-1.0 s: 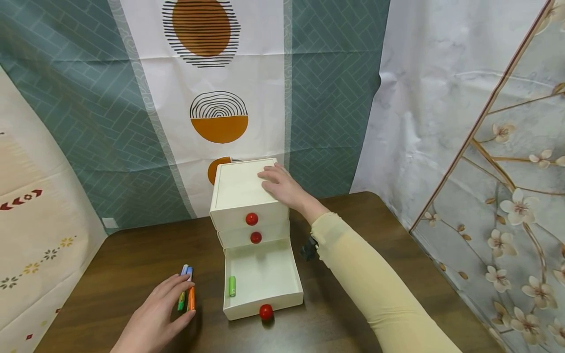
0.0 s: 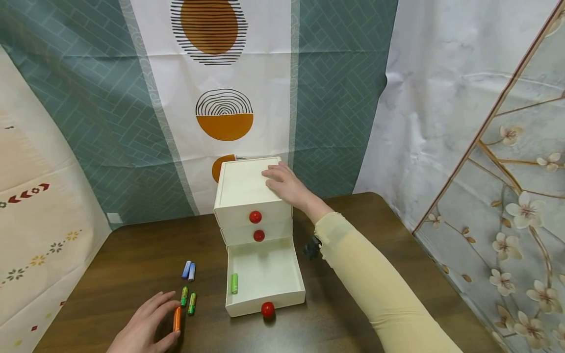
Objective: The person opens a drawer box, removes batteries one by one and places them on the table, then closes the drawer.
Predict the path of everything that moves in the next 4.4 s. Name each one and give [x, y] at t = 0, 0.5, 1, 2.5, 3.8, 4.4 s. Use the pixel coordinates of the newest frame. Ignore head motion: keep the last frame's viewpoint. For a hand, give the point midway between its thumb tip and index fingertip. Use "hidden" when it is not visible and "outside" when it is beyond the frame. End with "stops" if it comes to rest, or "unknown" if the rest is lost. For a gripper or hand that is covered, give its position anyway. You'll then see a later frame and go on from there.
orange battery: [177, 320] [176, 325] [177, 329] [176, 331] [180, 330] [181, 335]

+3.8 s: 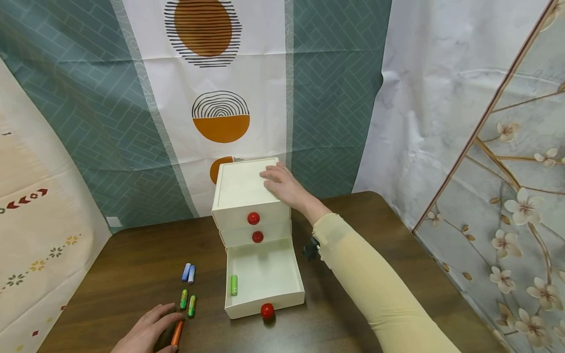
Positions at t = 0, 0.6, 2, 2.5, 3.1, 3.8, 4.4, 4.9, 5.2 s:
left hand: [180, 333] [182, 328] [214, 286] [223, 279] [233, 278] [236, 279] [237, 280] stops

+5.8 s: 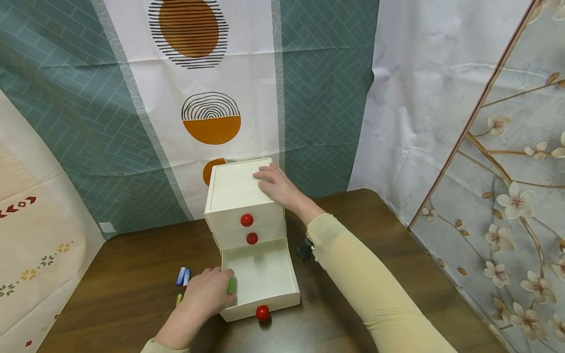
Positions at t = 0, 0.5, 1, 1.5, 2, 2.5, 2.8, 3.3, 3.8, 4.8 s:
light green battery: [231, 286] [230, 286] [229, 287] [230, 288] [230, 288] [230, 287] [230, 286] [230, 283] [227, 282] [216, 284]
left hand: [231, 290] [227, 291] [225, 292] [225, 292] [225, 293] [227, 292] [229, 289] [228, 287] [226, 285] [215, 287]

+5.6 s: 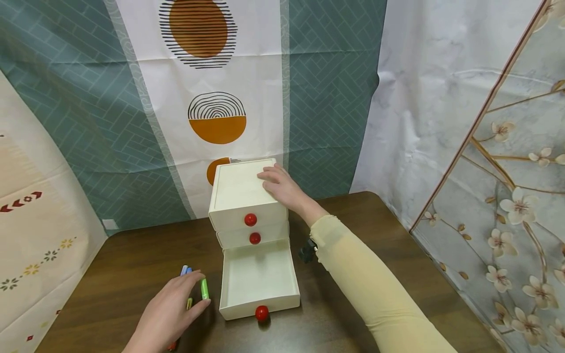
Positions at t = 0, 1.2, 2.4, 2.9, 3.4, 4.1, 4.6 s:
light green battery: [205, 289] [194, 306] [188, 321] [186, 326] [185, 331] stops
left hand: [204, 291] [196, 309] [190, 323] [188, 330] [188, 335] [183, 336] [183, 336]

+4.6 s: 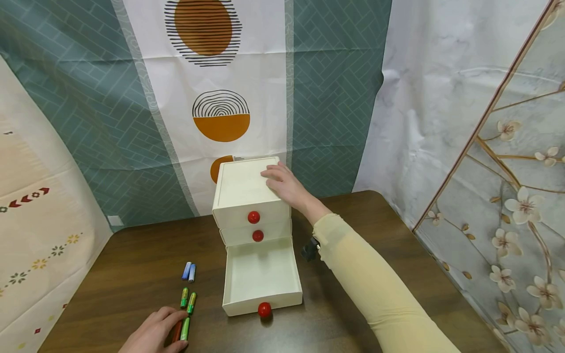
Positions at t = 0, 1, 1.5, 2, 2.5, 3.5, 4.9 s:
light green battery: [185, 329] [186, 330] [192, 329] [193, 328] [197, 327] [213, 324] [209, 327]
left hand: [186, 331] [188, 332] [189, 331] [190, 331] [190, 330] [209, 321] [211, 331]

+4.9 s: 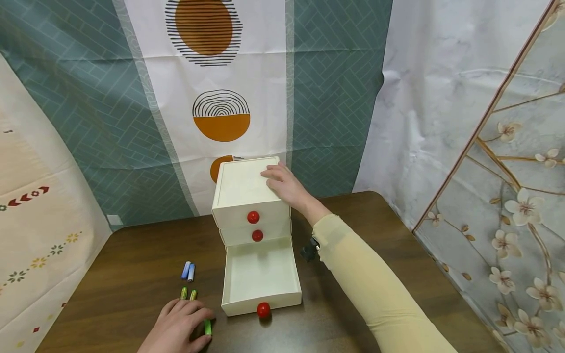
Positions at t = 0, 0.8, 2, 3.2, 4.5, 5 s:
left hand: [210, 331] [199, 333] [201, 332] [203, 325] [257, 324] [262, 323]

